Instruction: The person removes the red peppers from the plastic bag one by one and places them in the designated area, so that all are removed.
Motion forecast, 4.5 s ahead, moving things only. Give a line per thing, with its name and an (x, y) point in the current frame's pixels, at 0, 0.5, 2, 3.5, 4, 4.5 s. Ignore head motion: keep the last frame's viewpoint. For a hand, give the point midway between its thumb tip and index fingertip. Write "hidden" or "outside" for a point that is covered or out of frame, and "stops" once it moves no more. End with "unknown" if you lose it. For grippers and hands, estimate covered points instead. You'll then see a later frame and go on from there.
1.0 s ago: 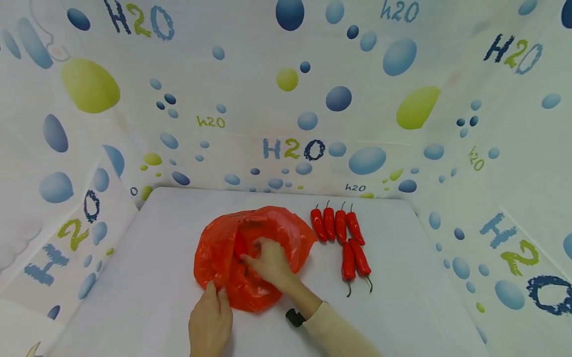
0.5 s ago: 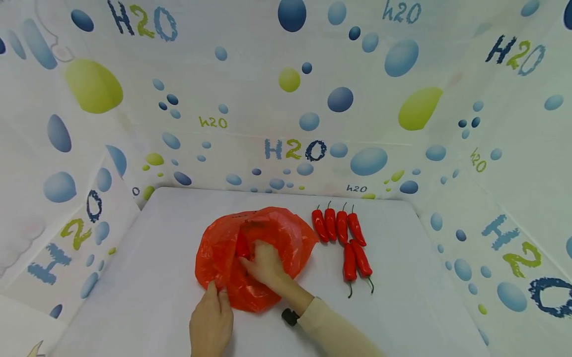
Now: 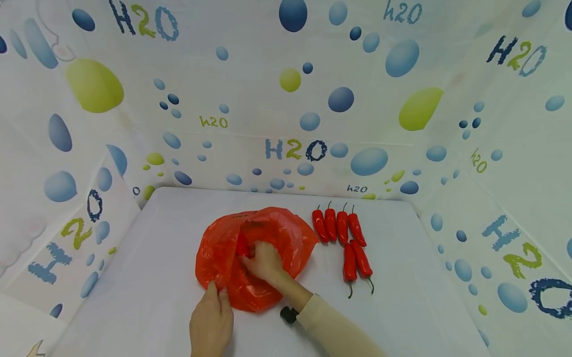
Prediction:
red chili pepper: (242, 246) (244, 246) (259, 247) (288, 257) (305, 253) (324, 254)
right hand: (237, 255) (240, 252) (257, 257) (285, 266) (301, 263) (319, 264)

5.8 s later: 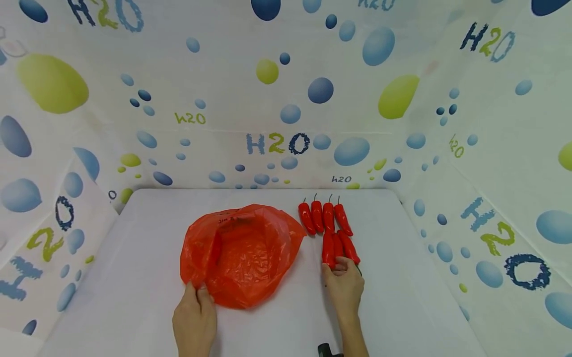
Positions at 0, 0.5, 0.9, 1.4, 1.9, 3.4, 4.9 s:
right hand: (323, 261) (320, 265) (320, 269) (323, 266) (312, 254) (236, 242) (206, 259)

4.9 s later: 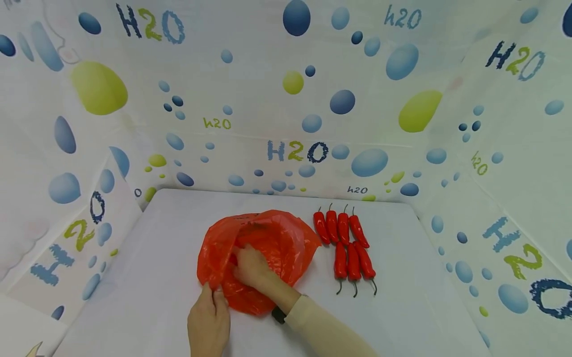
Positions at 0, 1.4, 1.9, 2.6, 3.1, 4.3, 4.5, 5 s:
red chili pepper: hidden (246, 246) (257, 248) (273, 247) (286, 249) (322, 252) (324, 254) (326, 261)
right hand: (221, 259) (242, 250) (253, 251) (268, 251) (280, 251) (318, 253) (321, 254) (321, 264)

